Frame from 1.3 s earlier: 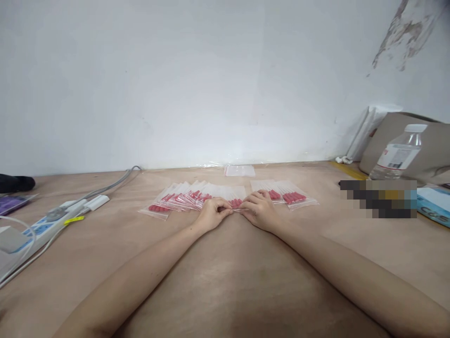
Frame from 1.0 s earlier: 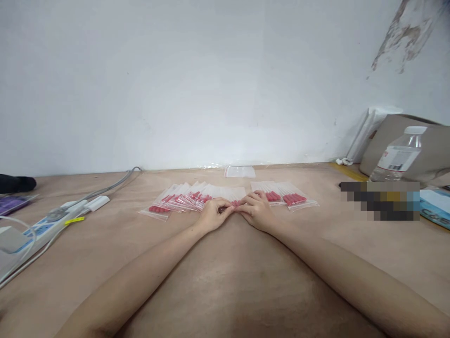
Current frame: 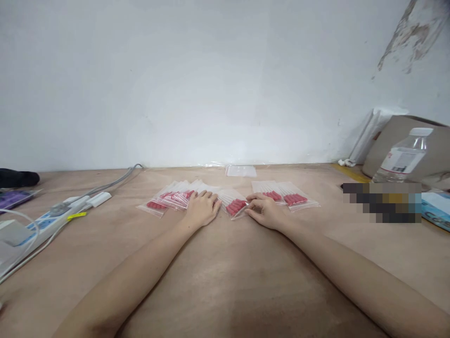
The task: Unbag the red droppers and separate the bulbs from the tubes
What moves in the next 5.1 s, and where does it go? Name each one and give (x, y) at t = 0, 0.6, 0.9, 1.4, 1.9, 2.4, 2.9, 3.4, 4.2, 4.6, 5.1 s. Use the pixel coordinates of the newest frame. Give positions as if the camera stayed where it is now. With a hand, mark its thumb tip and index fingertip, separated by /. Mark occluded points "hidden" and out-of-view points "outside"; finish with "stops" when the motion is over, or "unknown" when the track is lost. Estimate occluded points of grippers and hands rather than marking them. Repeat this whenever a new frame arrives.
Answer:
clear zip bag: (231, 202) (227, 205) (226, 209) (223, 210) (224, 209) (223, 204) (225, 204) (225, 204) (226, 204) (225, 204) (226, 212)
bunch of red-bulb droppers: hidden hidden hidden (238, 209) (241, 208) (266, 178) (250, 196) (251, 195) (249, 196) (246, 191) (246, 196)
left hand: (220, 201)/(218, 200) (221, 209)/(219, 209) (221, 215)/(220, 208) (220, 214)/(218, 210) (218, 213)/(213, 211) (216, 210)/(208, 207) (216, 212)/(217, 205) (217, 211)/(218, 205) (217, 211)/(218, 206) (217, 211)/(217, 207) (219, 216)/(217, 214)
right hand: (249, 210)/(248, 213) (243, 206)/(239, 209) (239, 215)/(241, 214) (238, 218)/(237, 213) (242, 216)/(238, 211) (265, 181)/(264, 177) (246, 202)/(246, 202) (253, 197)/(251, 197) (251, 197)/(249, 197) (243, 198)/(242, 200) (240, 207)/(239, 207)

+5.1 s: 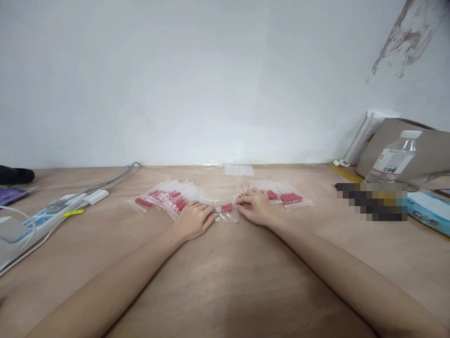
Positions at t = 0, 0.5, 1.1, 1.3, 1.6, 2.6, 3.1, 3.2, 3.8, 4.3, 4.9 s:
clear zip bag: (224, 210) (224, 214) (225, 213) (222, 215) (225, 217) (211, 235) (276, 185) (291, 185) (316, 195) stops
clear zip bag: (266, 189) (266, 189) (266, 189) (266, 189) (266, 189) (266, 189) (266, 189) (266, 189) (267, 193) (279, 183) (230, 234)
pair of red-bulb droppers: (225, 208) (229, 214) (249, 197) (255, 171) (237, 191) (242, 194) stops
left hand: (217, 214)/(215, 212) (216, 221)/(220, 207) (216, 222)/(214, 210) (217, 227)/(209, 217) (224, 231)/(232, 216) (222, 199)/(223, 195) (236, 191)/(234, 188) (236, 191)/(235, 189) (237, 210)/(236, 192) (238, 209)/(234, 191) (225, 222)/(225, 209)
right hand: (238, 205)/(237, 205) (234, 219)/(234, 211) (259, 190)/(259, 186) (262, 172)/(262, 168) (238, 190)/(231, 188) (229, 218)/(238, 219) (289, 178)/(292, 170) (303, 180)/(310, 172) (277, 204)/(274, 198) (292, 174)/(291, 175) (243, 220)/(248, 217)

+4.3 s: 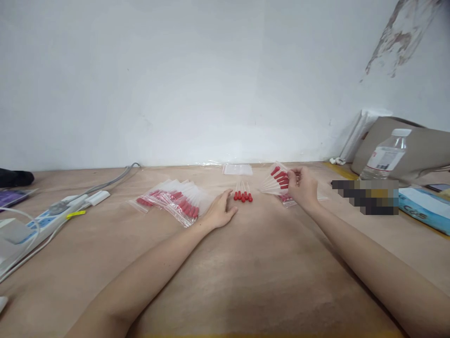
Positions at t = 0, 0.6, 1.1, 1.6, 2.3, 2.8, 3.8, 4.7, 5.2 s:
clear zip bag: (275, 180) (230, 227) (226, 232) (223, 233) (224, 229) (226, 232) (230, 228) stops
bunch of red-bulb droppers: hidden hidden hidden hidden hidden hidden (238, 220) (241, 214) (247, 215)
left hand: (237, 207)/(233, 190) (225, 220)/(224, 207) (236, 216)/(246, 213) (235, 215)/(238, 218) (229, 214)/(233, 220) (229, 225)/(233, 207) (226, 235)/(228, 215) (225, 231)/(227, 216) (225, 231)/(226, 216)
right hand: (289, 173)/(288, 173) (242, 217)/(247, 215) (236, 221)/(242, 209) (240, 222)/(239, 219) (244, 220)/(241, 227) (242, 221)/(234, 225) (240, 233)/(235, 224) (242, 217)/(239, 216) (240, 221)/(237, 218)

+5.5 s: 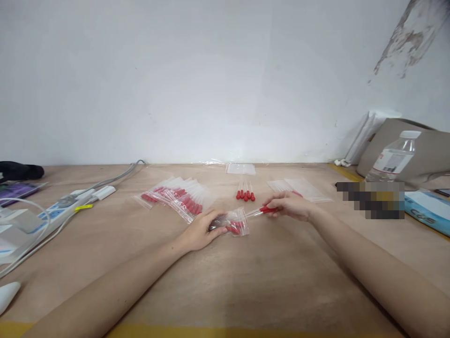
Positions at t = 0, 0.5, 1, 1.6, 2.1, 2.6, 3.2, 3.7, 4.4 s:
clear zip bag: (230, 223) (230, 222) (230, 223) (230, 223) (231, 226) (232, 231) (235, 231) (237, 231) (237, 226)
bunch of red-bulb droppers: (262, 211) (265, 187) (266, 189) (261, 194) stops
pair of red-bulb droppers: (233, 227) (233, 226) (234, 227) (233, 227) (237, 228) (239, 229) (247, 231) (275, 178) (262, 190)
left hand: (227, 229)/(228, 214) (227, 229)/(230, 213) (227, 228)/(231, 214) (226, 229)/(230, 213) (229, 233)/(234, 213) (229, 246)/(235, 217) unknown
right hand: (268, 206)/(266, 205) (266, 190)/(263, 189) (267, 185)/(264, 188) (260, 195)/(259, 196) (238, 240)/(231, 227) (241, 240)/(242, 233) (252, 241)/(251, 231) (282, 178)/(284, 176) (257, 192)/(258, 195)

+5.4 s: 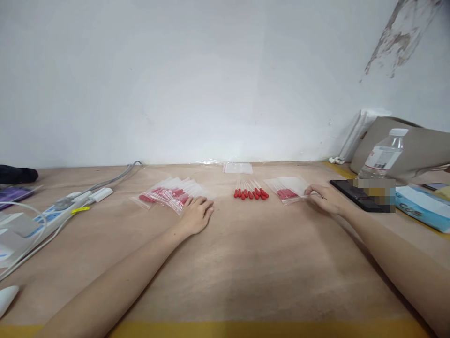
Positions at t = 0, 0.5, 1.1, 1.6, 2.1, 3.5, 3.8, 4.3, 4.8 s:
clear zip bag: (285, 192) (280, 190) (240, 191) (227, 219) (229, 225) (228, 223) (223, 221) (229, 219) (227, 218)
left hand: (213, 208)/(213, 203) (213, 205)/(212, 200) (217, 202)/(215, 184) (229, 220)/(229, 197) (233, 215)/(242, 213) (235, 213)/(237, 218) (230, 208)/(234, 214) (226, 217)/(232, 206) (220, 224)/(221, 209)
right hand: (309, 195)/(306, 195) (285, 196)/(286, 199) (257, 177)/(254, 183) (238, 215)/(236, 213) (234, 222)/(242, 207) (243, 216)/(239, 222) (243, 219)/(240, 223) (235, 217)/(230, 214) (231, 224)/(230, 213)

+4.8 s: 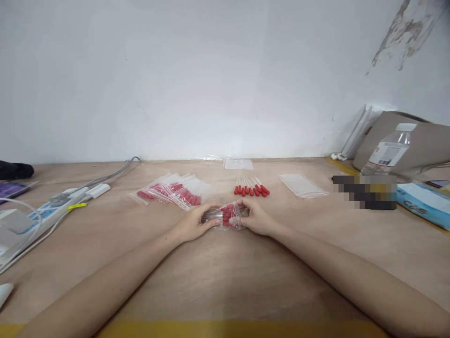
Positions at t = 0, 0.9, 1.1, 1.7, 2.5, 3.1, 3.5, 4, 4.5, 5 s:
pair of red-bulb droppers: (229, 210) (242, 206) (268, 181) (267, 188) (267, 188) (267, 188) hidden hidden hidden hidden
pair of red-bulb droppers: hidden (227, 221) (228, 219) (227, 218) (230, 218) (236, 210) (254, 195) (257, 180) (253, 187) (253, 187)
red-bulb dropper: hidden hidden hidden hidden hidden (232, 217) (236, 217) (236, 217) (236, 217) (244, 207)
right hand: (230, 221)/(229, 210) (249, 206)/(242, 202) (278, 177)/(274, 174) (272, 193)/(267, 191) (231, 229)/(228, 219) (236, 214)/(233, 209) (262, 195)/(260, 191) (259, 181)/(252, 179) (251, 200)/(251, 202) (253, 203)/(255, 206)

